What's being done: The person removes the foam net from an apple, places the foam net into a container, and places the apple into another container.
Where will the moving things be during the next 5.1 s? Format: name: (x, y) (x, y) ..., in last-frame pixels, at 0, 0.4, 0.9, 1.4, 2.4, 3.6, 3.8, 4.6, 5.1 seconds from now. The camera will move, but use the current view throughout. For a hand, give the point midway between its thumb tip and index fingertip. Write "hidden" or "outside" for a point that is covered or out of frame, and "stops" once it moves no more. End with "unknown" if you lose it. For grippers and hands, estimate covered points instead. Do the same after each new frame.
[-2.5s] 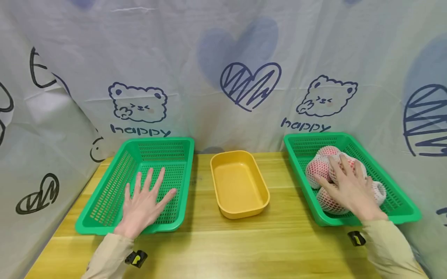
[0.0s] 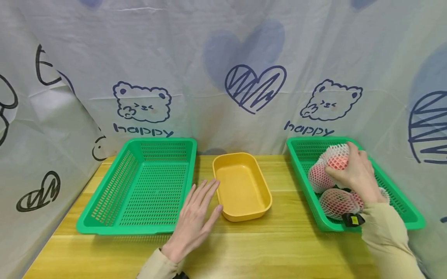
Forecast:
red-yellow apple: (339, 160) (318, 164) (286, 179) (256, 192) (245, 197) (245, 198) (242, 197) (238, 184) (234, 182)
white foam net: (339, 157) (317, 162) (285, 177) (255, 190) (244, 195) (245, 198) (243, 196) (238, 183) (235, 181)
left hand: (219, 191) (219, 183) (226, 184) (239, 193) (235, 199) (230, 192) (237, 196) (237, 189) (235, 190)
right hand: (330, 153) (310, 156) (279, 170) (250, 185) (242, 188) (248, 191) (246, 190) (250, 188) (247, 184)

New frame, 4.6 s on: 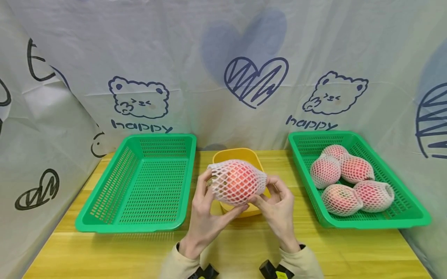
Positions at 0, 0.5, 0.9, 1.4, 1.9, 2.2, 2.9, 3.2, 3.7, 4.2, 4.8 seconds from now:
red-yellow apple: (237, 182) (234, 180) (234, 183) (232, 187) (232, 188) (230, 193) (230, 200) (229, 201) (227, 204) (225, 201) (220, 194)
white foam net: (237, 181) (235, 179) (236, 181) (237, 186) (237, 186) (238, 190) (239, 198) (240, 198) (240, 198) (244, 194) (263, 184)
left hand: (237, 187) (235, 188) (236, 191) (235, 189) (235, 195) (223, 192) (223, 204) (222, 204) (223, 206) (221, 202) (223, 189)
right hand: (250, 186) (247, 182) (243, 183) (242, 186) (245, 185) (246, 186) (248, 193) (247, 193) (251, 190) (258, 186) (274, 173)

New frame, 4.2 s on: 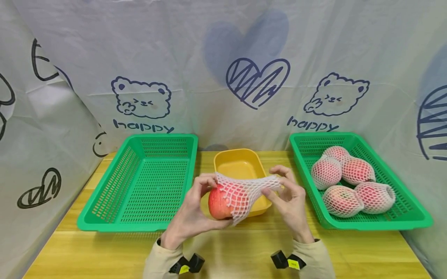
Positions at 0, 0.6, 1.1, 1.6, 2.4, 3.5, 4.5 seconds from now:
red-yellow apple: (226, 201) (222, 194) (212, 185) (209, 182) (203, 179) (175, 161) (168, 186)
white foam net: (245, 195) (264, 185) (262, 178) (248, 184) (244, 184) (244, 192) (244, 192)
left hand: (222, 202) (224, 189) (215, 175) (210, 172) (210, 175) (181, 159) (174, 185)
right hand: (259, 186) (275, 173) (278, 171) (254, 181) (248, 191) (252, 182) (249, 183)

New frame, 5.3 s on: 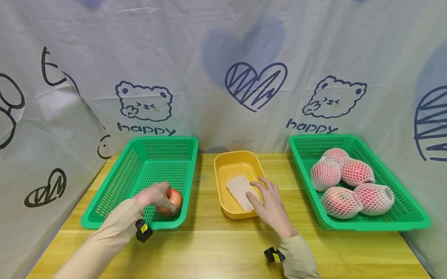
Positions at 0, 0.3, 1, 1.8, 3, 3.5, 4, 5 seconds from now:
left hand: (174, 200) (175, 203) (175, 203) (178, 189) (220, 187) (229, 200) (231, 204) (231, 204)
right hand: (246, 186) (246, 186) (246, 185) (255, 181) (297, 140) (316, 149) (313, 161) (311, 162)

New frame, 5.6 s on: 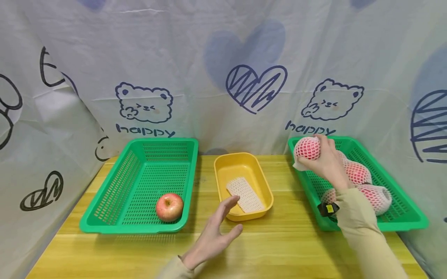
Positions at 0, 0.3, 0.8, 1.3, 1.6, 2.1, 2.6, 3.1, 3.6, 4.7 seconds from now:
deep red apple: (309, 151) (282, 169) (249, 203) (244, 207) (241, 209) (240, 203) (245, 200) (245, 203) (243, 202) (236, 197)
white foam net: (308, 152) (282, 170) (248, 205) (243, 210) (241, 211) (240, 203) (245, 200) (246, 202) (243, 203) (236, 199)
left hand: (238, 207) (240, 204) (237, 193) (239, 198) (239, 201) (239, 200) (228, 193) (226, 193) (229, 200) (229, 199)
right hand: (301, 147) (276, 165) (244, 198) (244, 201) (245, 201) (242, 196) (249, 193) (249, 194) (253, 194) (251, 191)

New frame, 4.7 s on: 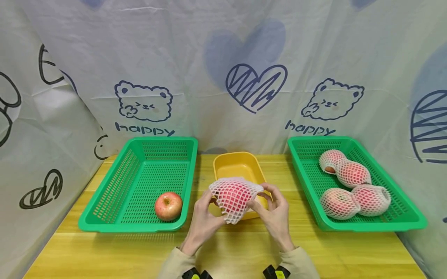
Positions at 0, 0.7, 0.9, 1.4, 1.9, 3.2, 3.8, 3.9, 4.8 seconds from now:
deep red apple: (235, 197) (235, 198) (235, 198) (235, 200) (234, 201) (225, 198) (221, 198) (220, 198) (216, 196)
white foam net: (235, 198) (237, 199) (236, 199) (237, 202) (237, 202) (243, 198) (245, 198) (246, 197) (252, 181)
left hand: (228, 198) (229, 199) (229, 199) (231, 200) (231, 200) (223, 195) (221, 193) (221, 193) (215, 190)
right hand: (251, 191) (251, 192) (248, 193) (242, 200) (248, 197) (254, 191) (256, 190) (256, 189) (263, 173)

